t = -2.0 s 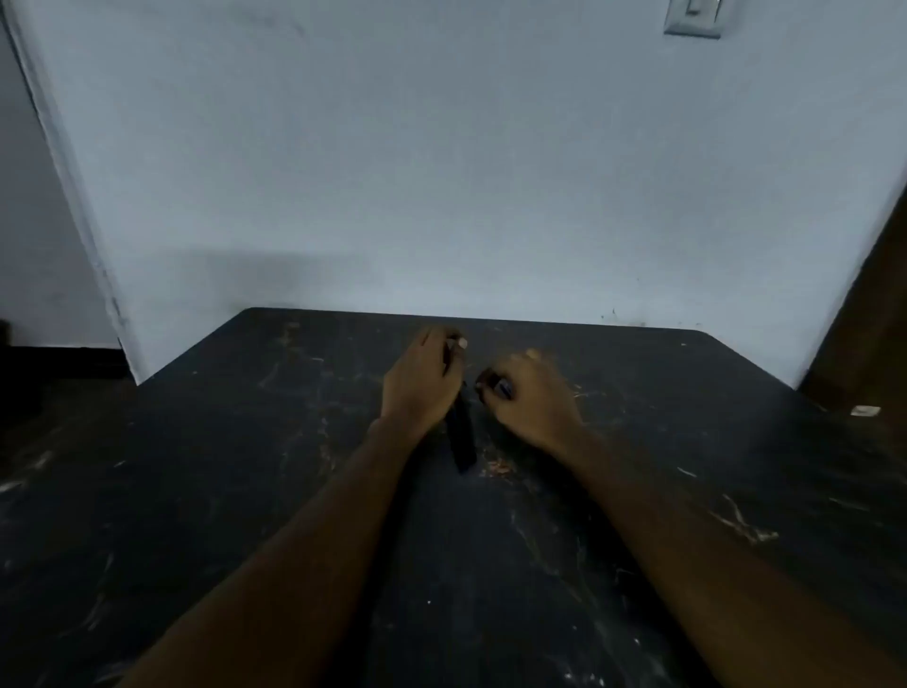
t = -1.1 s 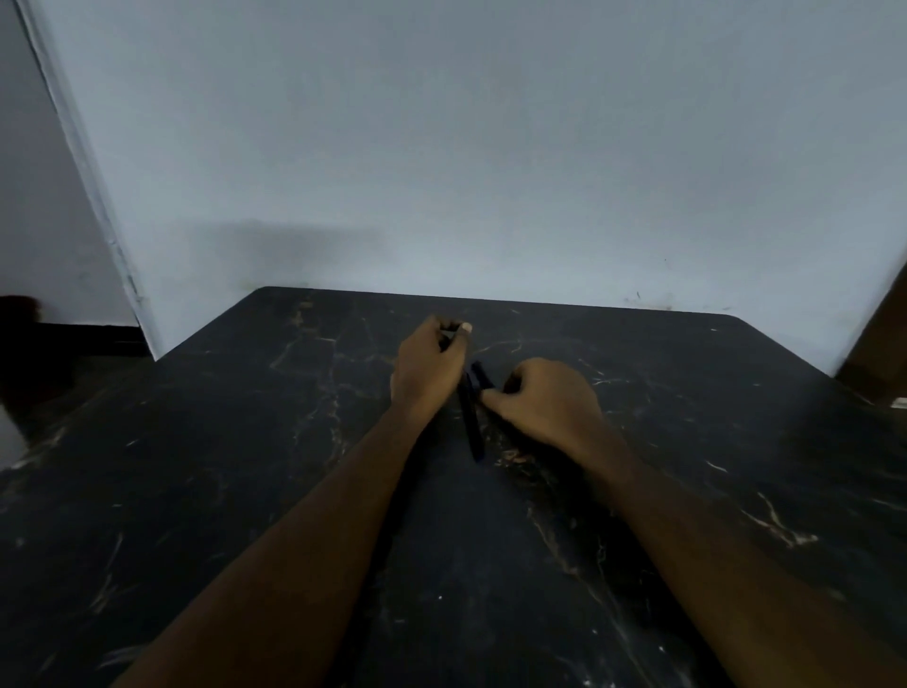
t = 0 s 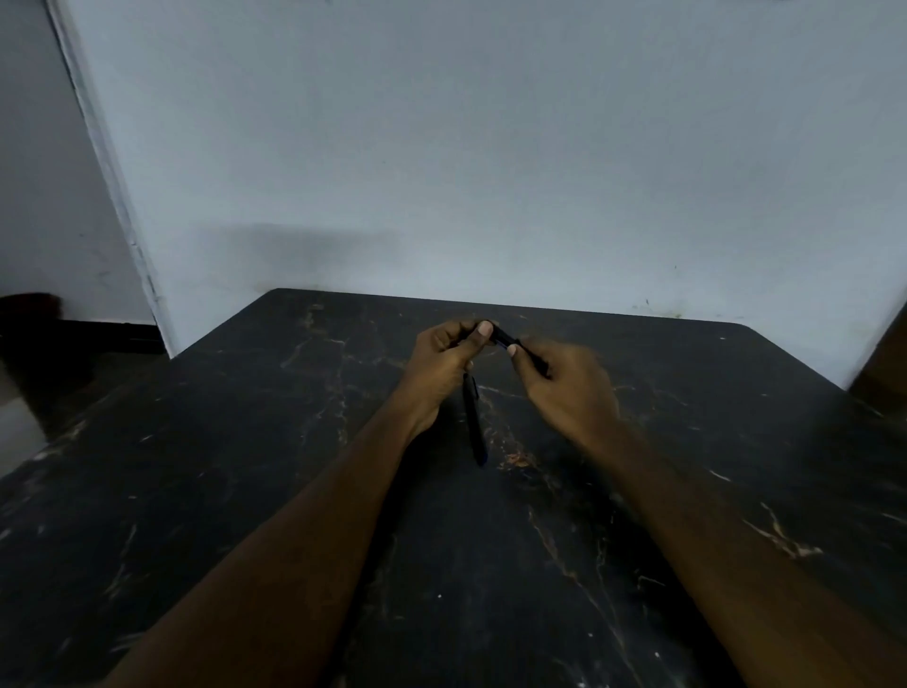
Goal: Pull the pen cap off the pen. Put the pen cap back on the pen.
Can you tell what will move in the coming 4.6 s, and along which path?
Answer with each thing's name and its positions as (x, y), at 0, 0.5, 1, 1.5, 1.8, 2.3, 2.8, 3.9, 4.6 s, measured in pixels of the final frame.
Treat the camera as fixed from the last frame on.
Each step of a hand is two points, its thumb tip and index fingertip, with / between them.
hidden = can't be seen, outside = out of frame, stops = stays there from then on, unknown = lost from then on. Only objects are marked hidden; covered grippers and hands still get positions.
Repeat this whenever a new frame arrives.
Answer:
black pen cap: (493, 332) (447, 325) hidden hidden hidden (411, 377) stops
black pen grip section with blue tip: hidden (524, 342) (516, 343) (511, 337) (505, 336) (504, 329) (499, 336) (495, 328) (488, 328)
left hand: (485, 328)/(494, 330) (434, 309)/(445, 324) (422, 354)/(416, 354) (495, 334)/(498, 322) (493, 319)/(510, 315) (494, 310)/(504, 317) (498, 320)/(498, 325) (500, 325)/(501, 322) (491, 312)/(486, 325)
right hand: (517, 346)/(511, 347) (527, 350)/(535, 365) (531, 354)/(526, 344) (535, 347)/(531, 368) (523, 343)/(508, 363) (515, 342)/(513, 356) (518, 349)/(516, 369) stops

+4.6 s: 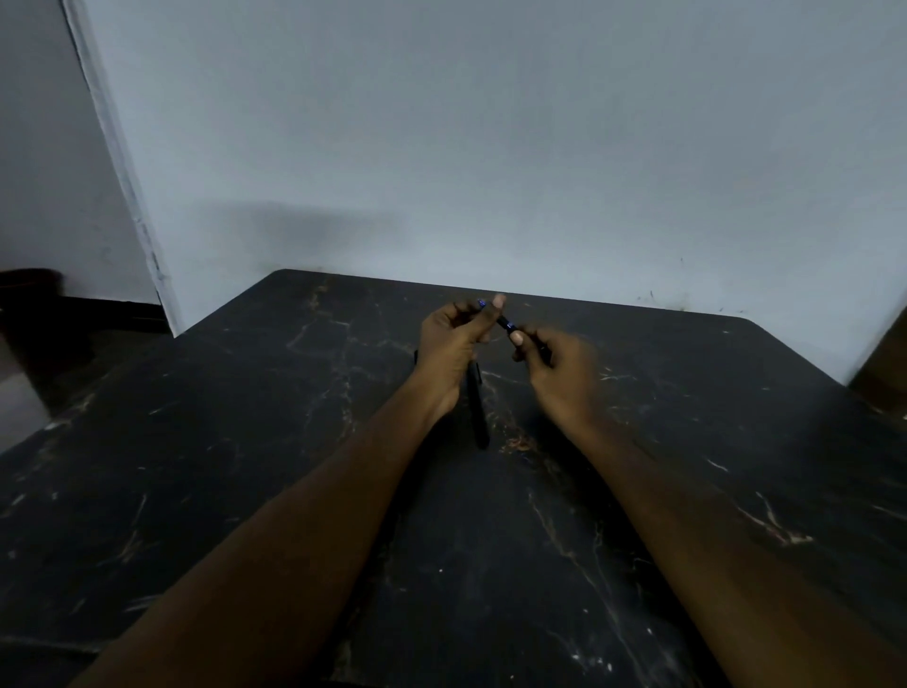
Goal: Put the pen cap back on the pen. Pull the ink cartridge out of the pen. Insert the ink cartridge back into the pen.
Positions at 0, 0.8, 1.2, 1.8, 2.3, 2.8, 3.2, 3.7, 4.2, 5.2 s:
black pen barrel: (537, 345) (540, 344) (543, 345) (545, 347) (547, 348) (544, 347) (553, 342) (546, 348) (553, 341) (601, 364)
black pen grip section with blue tip: (495, 314) (489, 309) (440, 306) (433, 341) (427, 366) hidden hidden hidden hidden hidden
blue ink cartridge: hidden hidden (506, 319) (507, 320) (511, 321) (512, 324) (498, 313) (499, 344) (531, 353) (584, 384)
left hand: (498, 297)/(493, 310) (484, 295)/(483, 307) (438, 283)/(440, 300) (440, 350)/(430, 330) (437, 314)/(432, 321) (500, 308)/(496, 326) (458, 288)/(465, 298) (471, 305)/(477, 315) (490, 309)/(490, 313) (505, 327)/(502, 343)
right hand: (516, 333)/(516, 355) (520, 335)/(515, 316) (524, 335)/(519, 325) (524, 336)/(519, 324) (527, 336)/(523, 323) (522, 335)/(521, 331) (532, 332)/(526, 323) (519, 342)/(532, 364) (526, 341)/(556, 367) (579, 370)/(597, 385)

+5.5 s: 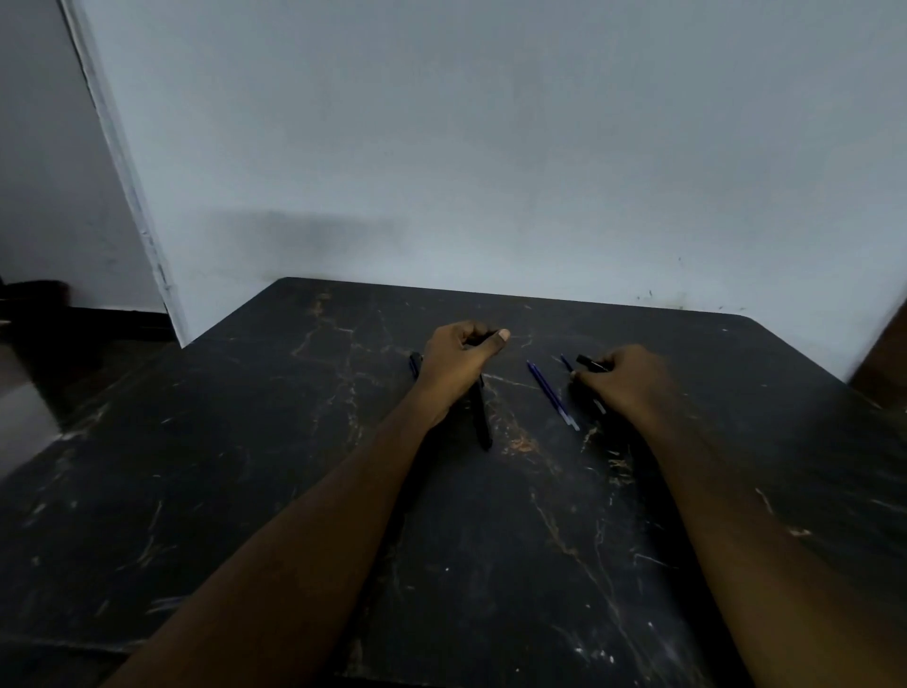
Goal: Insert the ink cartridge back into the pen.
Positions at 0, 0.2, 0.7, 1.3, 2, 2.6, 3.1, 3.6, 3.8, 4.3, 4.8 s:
black pen barrel: (597, 366) (595, 362) (561, 370) (558, 367) (554, 340) (543, 350) (553, 351) (546, 355) (542, 353) stops
blue ink cartridge: (550, 393) (550, 393) (549, 394) (548, 393) (527, 367) (489, 330) (479, 323) (485, 324) (502, 330) (499, 329) (505, 317)
left hand: (505, 331)/(502, 344) (503, 331)/(501, 340) (498, 328)/(497, 339) (497, 328)/(494, 341) (499, 316)/(504, 338) (447, 298)/(460, 309) (437, 295)/(448, 303) (451, 297)/(462, 305) (486, 308)/(492, 318) (493, 312)/(502, 320) (452, 304)/(449, 314)
right hand: (575, 373)/(592, 386) (575, 368)/(591, 383) (550, 390)/(571, 401) (542, 392)/(562, 389) (520, 352)/(525, 352) (540, 326)/(530, 337) (531, 342)/(526, 344) (525, 347)/(525, 343) (520, 343)/(520, 346) (517, 344)/(517, 349) (525, 336)/(522, 343)

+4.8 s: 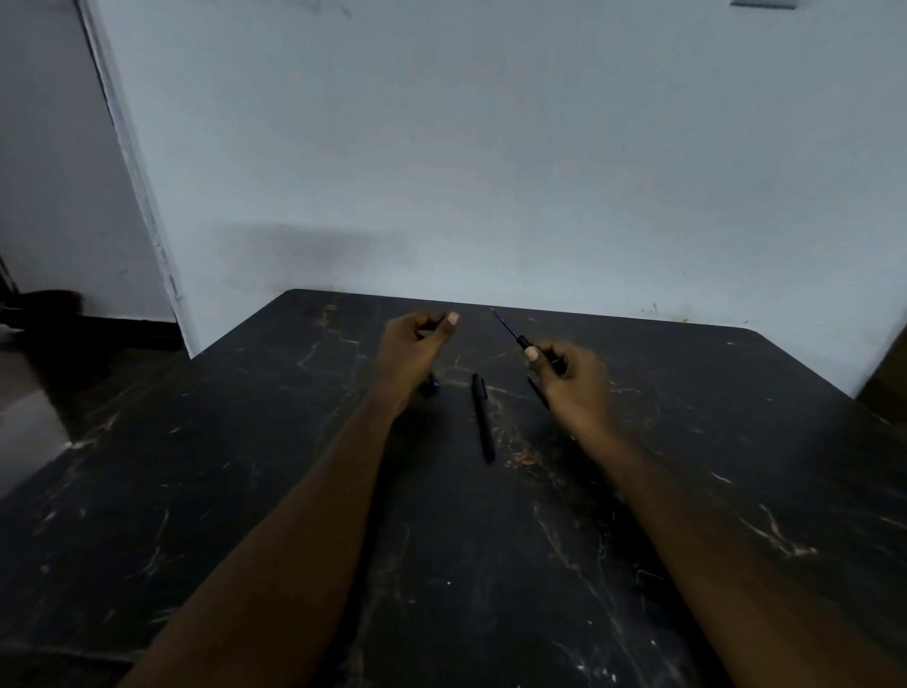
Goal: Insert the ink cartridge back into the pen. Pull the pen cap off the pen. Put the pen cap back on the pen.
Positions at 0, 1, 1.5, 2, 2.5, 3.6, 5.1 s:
black pen grip section with blue tip: (432, 382) (432, 382) (446, 377) (453, 306) (455, 314) (496, 331) (499, 341)
left hand: (456, 316)/(454, 325) (458, 355)/(438, 361) (463, 372)/(442, 372) (457, 311)/(459, 306) (447, 302)/(456, 312) (486, 316)/(495, 330) (496, 321)/(494, 338)
right hand: (529, 348)/(525, 355) (533, 345)/(530, 350) (535, 345)/(533, 350) (528, 353)/(528, 356) (518, 358)/(519, 362) (517, 362)/(522, 355) (521, 355)/(522, 354)

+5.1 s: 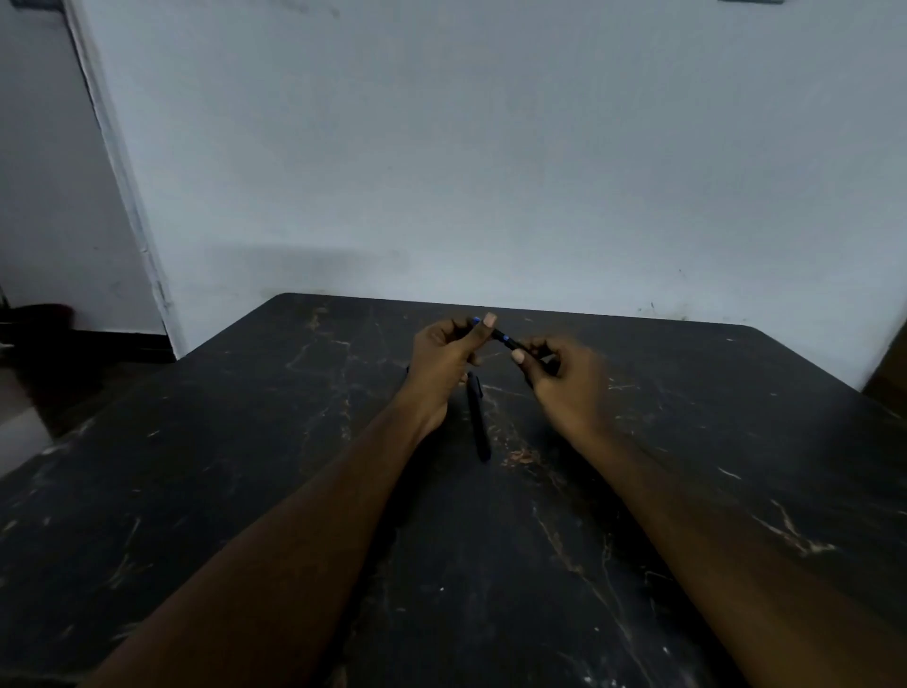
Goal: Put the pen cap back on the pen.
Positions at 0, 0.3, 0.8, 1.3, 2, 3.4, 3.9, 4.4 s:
left hand: (490, 315)/(488, 333) (495, 322)/(503, 319) (490, 319)/(492, 327) stops

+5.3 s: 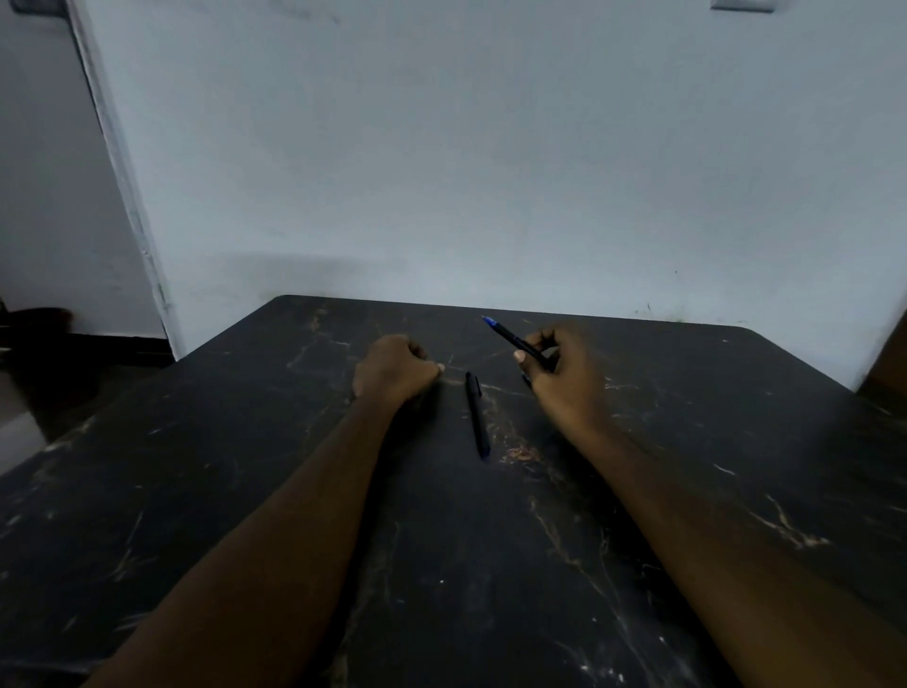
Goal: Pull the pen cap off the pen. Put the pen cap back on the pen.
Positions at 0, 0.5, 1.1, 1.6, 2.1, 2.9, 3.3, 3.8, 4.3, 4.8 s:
black pen barrel: (536, 355) (536, 357) (538, 354) (533, 356) (532, 360) (533, 365) (528, 360) (459, 390) (438, 382) (422, 415)
black pen cap: hidden (430, 345) (452, 317) (466, 322) (482, 333) (488, 342) (478, 328) (429, 339) (419, 344) (411, 373)
black capped pen: (478, 414) (478, 414) (478, 414) (478, 414) (478, 414) (478, 414) (478, 414) (467, 419) (443, 417) (456, 403)
left hand: (440, 366)/(428, 362) (431, 347)/(421, 330) (448, 314)/(452, 314) (463, 320)/(466, 316) (473, 326)/(476, 320) (477, 336)/(481, 334) (482, 332)/(475, 316) (432, 329)/(422, 326) (414, 329)/(417, 337) (417, 351)/(407, 353)
right hand: (519, 352)/(529, 349) (518, 354)/(528, 348) (524, 348)/(524, 342) (518, 354)/(517, 345) (511, 355)/(512, 351) (519, 359)/(515, 366) (513, 353)/(506, 353) (492, 374)/(505, 393) (471, 397)/(484, 389) (450, 400)/(459, 404)

